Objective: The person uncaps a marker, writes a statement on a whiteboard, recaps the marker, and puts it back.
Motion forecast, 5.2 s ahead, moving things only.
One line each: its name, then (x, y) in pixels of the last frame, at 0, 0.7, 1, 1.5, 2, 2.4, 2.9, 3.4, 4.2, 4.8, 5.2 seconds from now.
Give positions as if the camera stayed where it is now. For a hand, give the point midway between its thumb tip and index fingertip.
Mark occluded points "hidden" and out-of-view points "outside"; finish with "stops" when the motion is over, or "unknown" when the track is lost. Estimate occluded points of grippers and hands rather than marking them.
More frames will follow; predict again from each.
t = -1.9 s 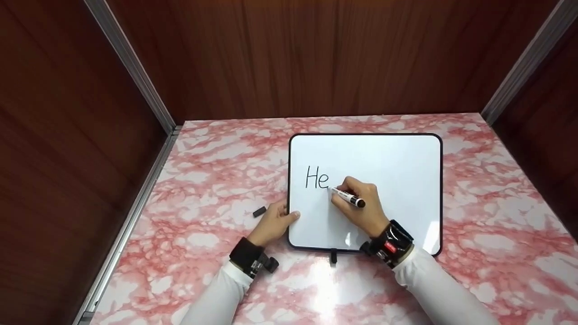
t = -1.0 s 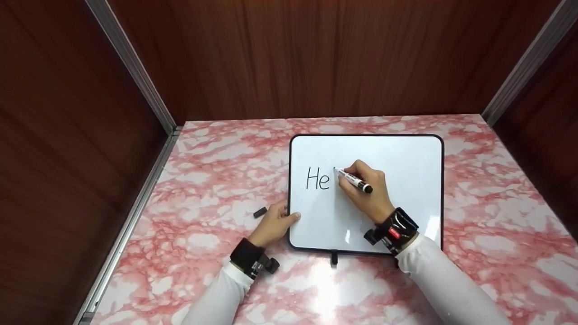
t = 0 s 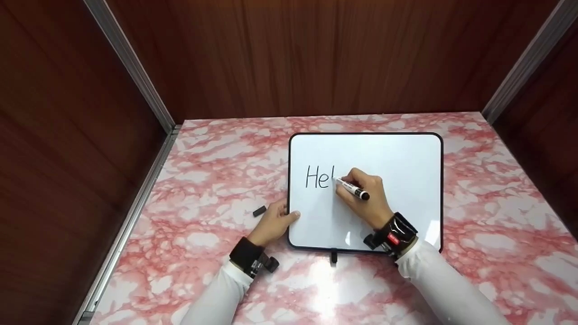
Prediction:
black and white marker: (352, 189) (353, 197) (355, 197) (357, 196) (364, 186) (364, 180) (363, 180) (361, 186) (362, 196) (366, 196) (368, 195)
right hand: (346, 183) (347, 191) (350, 192) (351, 191) (355, 177) (358, 172) (356, 173) (355, 180) (356, 190) (360, 192) (361, 189)

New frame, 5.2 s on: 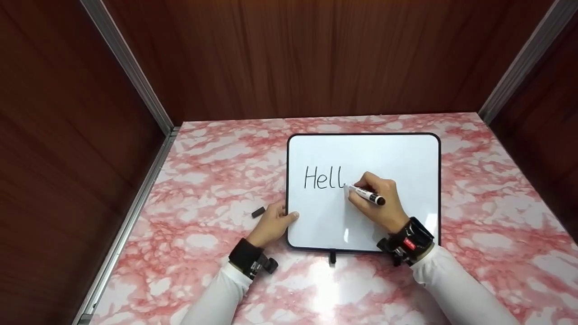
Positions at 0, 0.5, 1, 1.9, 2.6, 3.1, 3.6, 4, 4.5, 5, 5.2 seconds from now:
black and white marker: (367, 195) (368, 190) (366, 194) (371, 198) (375, 193) (370, 189) (368, 192) (374, 192) (391, 191) stops
right hand: (359, 189) (361, 183) (359, 187) (365, 192) (367, 186) (364, 182) (360, 185) (365, 184) (380, 182) stops

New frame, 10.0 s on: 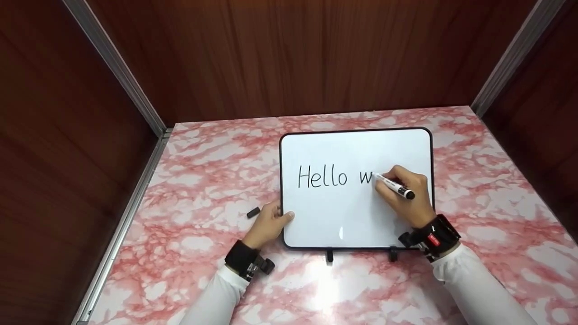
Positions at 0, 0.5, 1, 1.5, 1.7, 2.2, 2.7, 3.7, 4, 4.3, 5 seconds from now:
black and white marker: (395, 186) (400, 188) (397, 191) (398, 196) (400, 196) (403, 194) (405, 189) (398, 189) (400, 189) (407, 187) (407, 187)
right hand: (387, 179) (390, 180) (389, 183) (389, 189) (392, 190) (394, 188) (397, 182) (389, 182) (391, 181) (397, 179) (399, 179)

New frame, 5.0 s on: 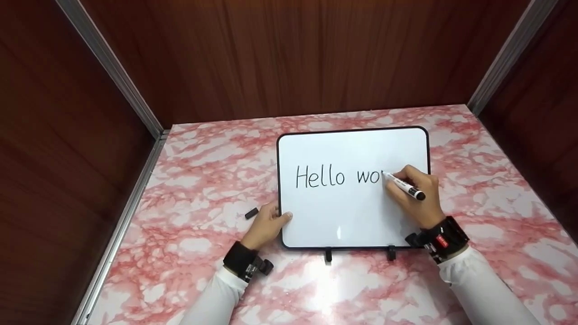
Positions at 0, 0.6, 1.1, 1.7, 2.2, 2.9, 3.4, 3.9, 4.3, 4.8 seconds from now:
black and white marker: (405, 186) (405, 193) (405, 194) (406, 188) (409, 185) (416, 180) (414, 177) (412, 182) (412, 188) (413, 192)
right hand: (396, 178) (396, 186) (396, 187) (397, 180) (400, 177) (407, 171) (405, 168) (405, 174) (403, 180) (405, 185)

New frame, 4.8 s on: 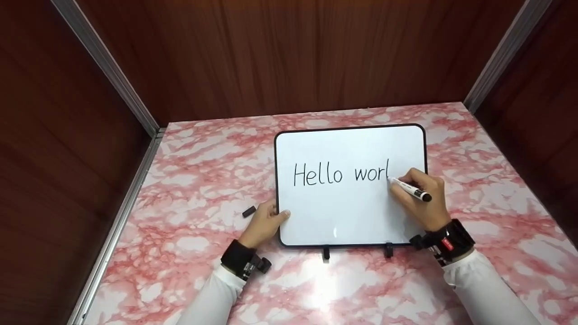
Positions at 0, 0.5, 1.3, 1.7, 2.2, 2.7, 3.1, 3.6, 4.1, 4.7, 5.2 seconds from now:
black and white marker: (410, 190) (413, 190) (417, 187) (422, 185) (422, 185) (419, 183) (416, 185) (417, 189) (422, 190) (424, 188) (425, 180)
right hand: (402, 182) (403, 183) (408, 180) (411, 176) (413, 176) (410, 174) (405, 176) (406, 182) (412, 184) (414, 181) (414, 171)

